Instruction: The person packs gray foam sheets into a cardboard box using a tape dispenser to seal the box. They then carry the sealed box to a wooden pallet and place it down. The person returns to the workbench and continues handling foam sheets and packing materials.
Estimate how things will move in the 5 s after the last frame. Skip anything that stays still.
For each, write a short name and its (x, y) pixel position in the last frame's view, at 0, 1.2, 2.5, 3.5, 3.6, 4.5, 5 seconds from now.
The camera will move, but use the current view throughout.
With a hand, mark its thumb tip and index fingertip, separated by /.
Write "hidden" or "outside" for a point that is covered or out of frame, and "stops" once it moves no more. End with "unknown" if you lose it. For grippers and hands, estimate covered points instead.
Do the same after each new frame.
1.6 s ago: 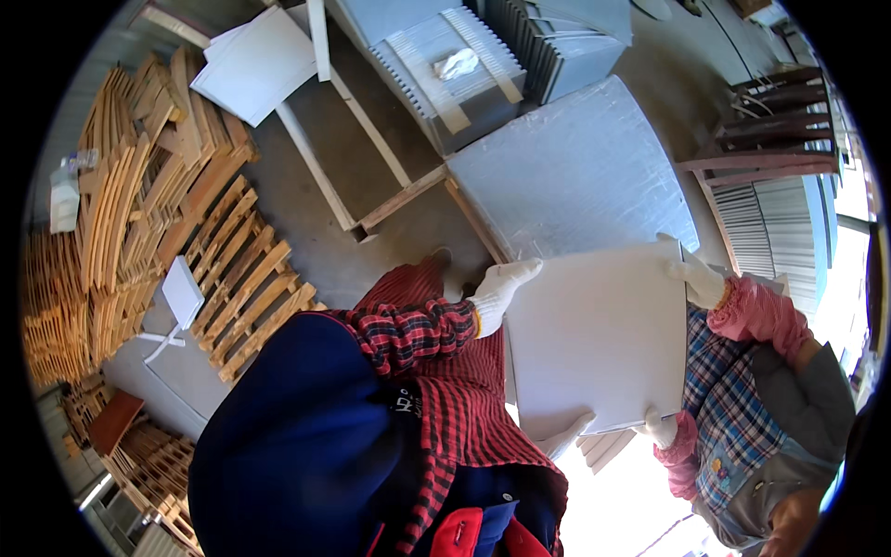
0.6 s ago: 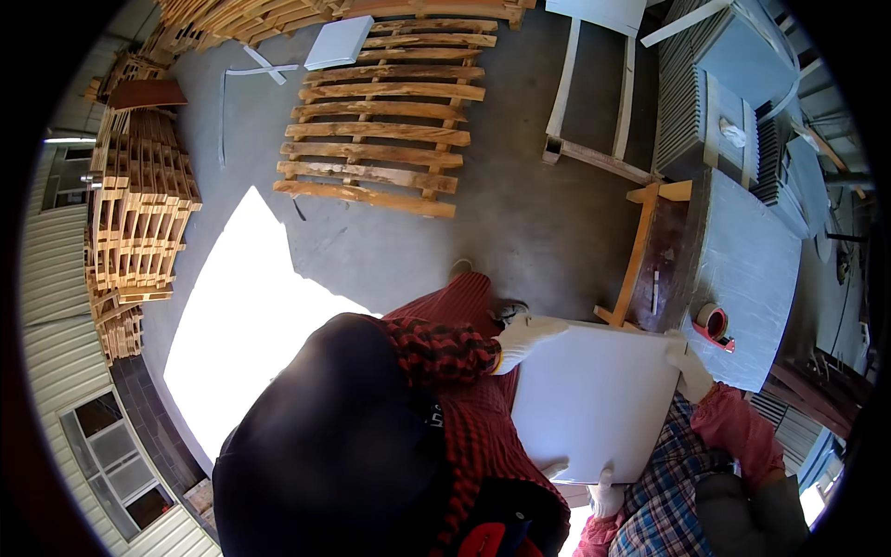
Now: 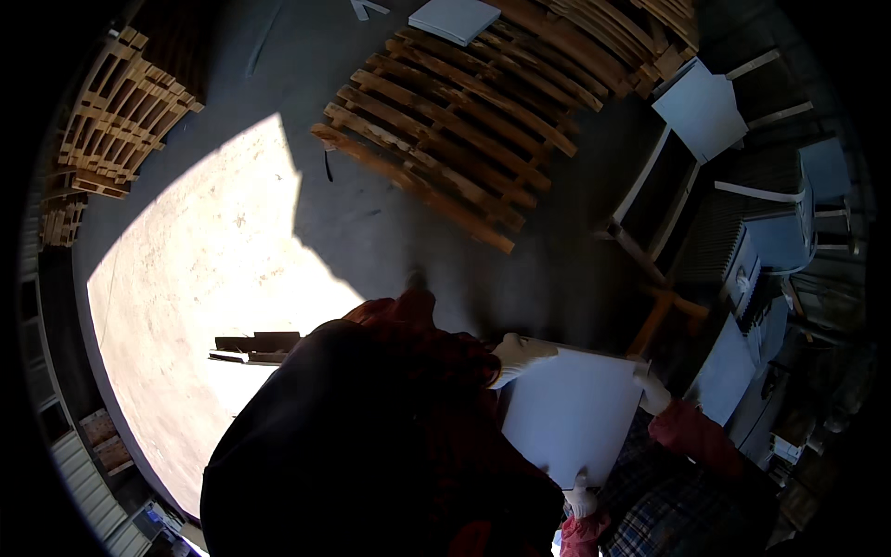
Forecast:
flat white cardboard box: (574, 414) (461, 185) (399, 24) (436, 26) (437, 26) (447, 4) (444, 0)
left hand: (550, 354)/(544, 349) (368, 93)/(378, 117) (395, 4)/(393, 11) outside outside outside outside
right hand: (581, 456)/(585, 450) (503, 276)/(489, 274) (375, 44)/(375, 63) (413, 32)/(411, 42) (412, 34)/(409, 42) (424, 16)/(418, 20) (420, 20)/(409, 22)

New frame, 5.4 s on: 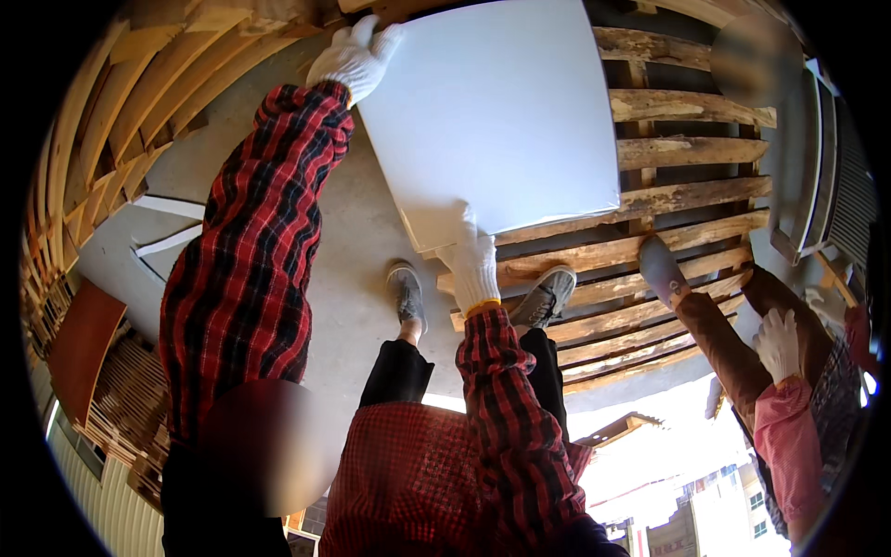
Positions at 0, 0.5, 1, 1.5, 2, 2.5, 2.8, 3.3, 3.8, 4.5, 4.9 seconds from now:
flat white cardboard box: (494, 118) (488, 99) stops
left hand: (399, 29)/(364, 21) (438, 440)/(440, 417) (279, 370)/(280, 331) (398, 448)/(400, 425) outside (453, 461)/(465, 449) (602, 489)/(604, 474) (647, 463)/(647, 451) (670, 443)/(667, 432) (791, 388)/(787, 374) (818, 372)/(814, 362)
right hand: (459, 215)/(443, 232) (584, 415)/(579, 400) (432, 455)/(427, 447) (450, 482)/(454, 468) (461, 501)/(457, 504) (464, 483)/(461, 485) (530, 498)/(530, 493) (597, 477)/(595, 470) (740, 450)/(741, 443) (722, 402)/(721, 400) (835, 379)/(834, 368)

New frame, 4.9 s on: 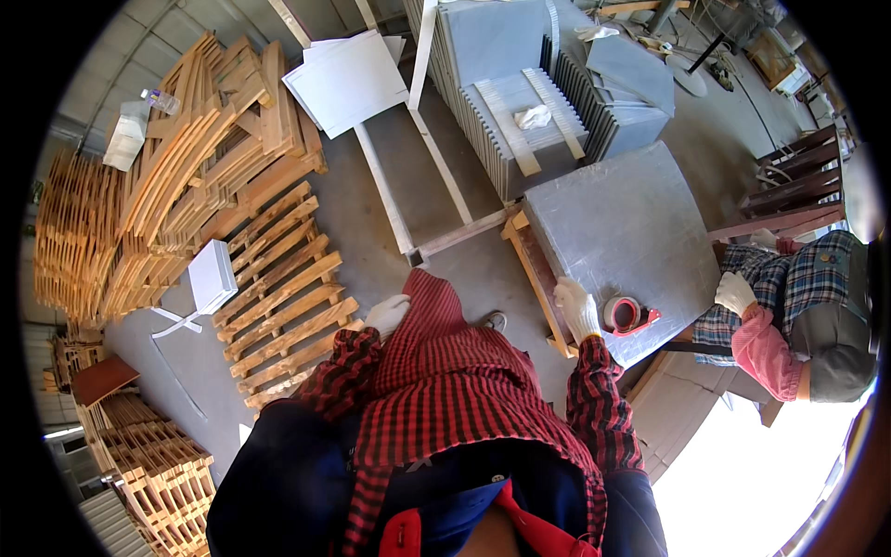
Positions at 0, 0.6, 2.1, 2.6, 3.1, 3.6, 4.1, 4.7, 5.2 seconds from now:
gray square sheet: hidden hidden (545, 181) (528, 180) (474, 153) (478, 81) (516, 73) (516, 54) (524, 55)
crumpled white wiping glove: (532, 118) (532, 118) (532, 118) (532, 118) (532, 118) (532, 118) (532, 118) (539, 116) (497, 51)
left hand: (404, 303)/(408, 302) (482, 212)/(481, 214) (527, 193)/(519, 193) (499, 206)/(502, 190) (431, 191)/(431, 173) (455, 99)/(455, 78) (492, 76)/(486, 73) (499, 29)/(490, 35) (493, 14)/(491, 32)
right hand: (562, 288)/(560, 281) (547, 173)/(552, 158) (561, 191)/(562, 187) (545, 191)/(548, 193) (494, 161)/(497, 164) (527, 80)/(519, 78) (534, 61)/(536, 62) (516, 116)/(541, 108) (497, 53)/(511, 45)

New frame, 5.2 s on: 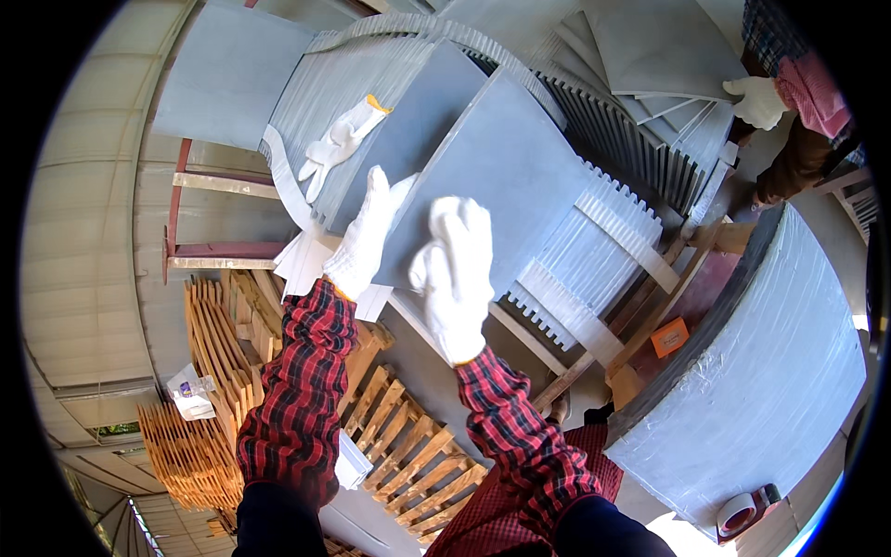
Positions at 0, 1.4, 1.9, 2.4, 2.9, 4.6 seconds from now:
gray square sheet: (490, 181) (474, 197) (470, 200) (462, 214) (476, 213) (504, 218)
crumpled white wiping glove: (434, 258) (561, 201) (575, 165) (485, 279) (475, 287) (611, 276)
left hand: (376, 170)/(414, 173) (385, 197)/(390, 190) (393, 190)/(394, 179) (382, 204)/(388, 184) (397, 198)/(423, 189) (471, 232)/(455, 219)
right hand: (439, 254)/(450, 216) (555, 204)/(572, 184) (576, 156)/(580, 148) (480, 290)/(482, 274) (467, 300)/(481, 274) (590, 464)/(600, 451)

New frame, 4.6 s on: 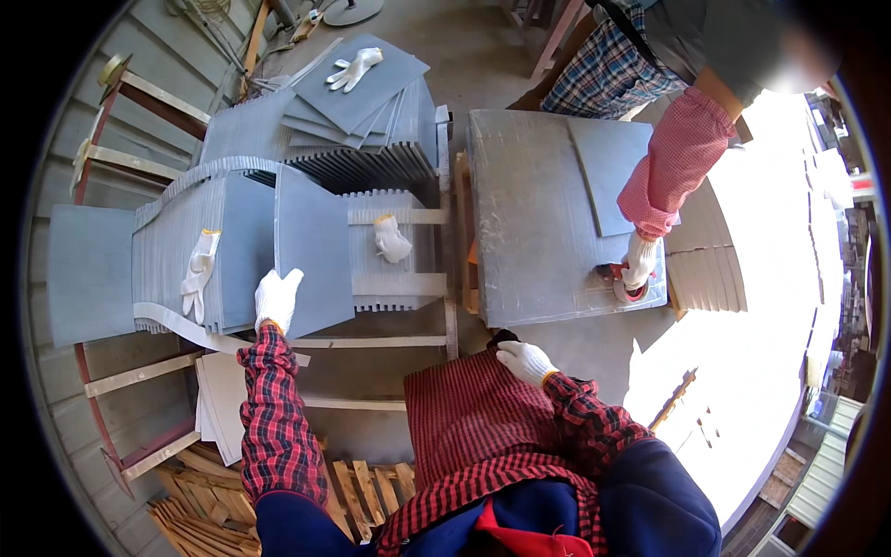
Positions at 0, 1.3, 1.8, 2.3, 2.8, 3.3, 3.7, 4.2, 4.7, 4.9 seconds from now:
gray square sheet: (310, 253) (480, 297) (549, 223) (564, 226) (562, 226) (545, 229) (556, 224) (565, 277) (571, 289) (587, 314)
red tape dispenser: (625, 281) (625, 281) (625, 281) (613, 275) (614, 271) (536, 275) (539, 278) hidden hidden hidden
left hand: (298, 272)/(286, 277) (430, 358)/(394, 320) (522, 251)/(491, 238) (538, 267)/(507, 251) (532, 258)/(498, 244) (523, 252)/(491, 235) (531, 249)/(500, 239) (495, 300)/(477, 274) (496, 315)/(507, 305) (509, 335)/(509, 320)
right hand: (499, 353)/(501, 344) (542, 278)/(498, 277) (614, 280)/(609, 262) (611, 298)/(634, 273) (607, 295)/(622, 266) (544, 306)/(541, 296) (545, 297)/(546, 276) (571, 248)/(549, 248) (573, 310)/(565, 295) (602, 335)/(585, 314)

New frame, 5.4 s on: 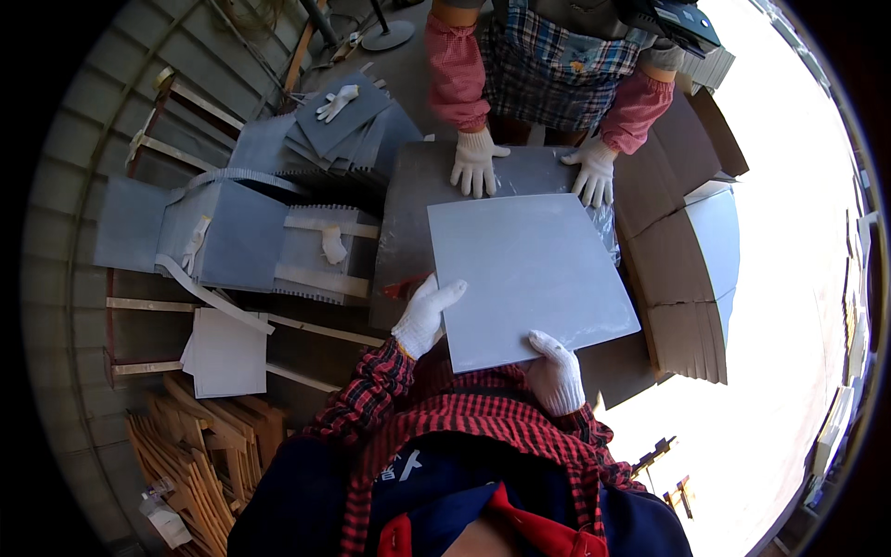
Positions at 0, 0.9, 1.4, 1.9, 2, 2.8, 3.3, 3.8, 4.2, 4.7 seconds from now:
gray square sheet: (526, 278) (562, 202) (551, 202) (549, 206) (549, 209) (546, 224) stops
left hand: (460, 282)/(468, 269) (512, 205)/(514, 201) (498, 228)/(477, 223) (497, 271)/(488, 255) (498, 268)/(492, 256) (513, 312)/(503, 280) (342, 398)/(340, 382) (263, 338)/(260, 325) (215, 267)/(194, 249) (219, 258)/(195, 237)
right hand: (531, 341)/(528, 324) (554, 266)/(560, 253) (547, 262)/(536, 270) (610, 283)/(626, 255) (608, 277)/(622, 260) (600, 315)/(602, 308) (506, 371)/(509, 375) (377, 361)/(382, 352) (349, 293)/(363, 293) (360, 271)/(387, 275)

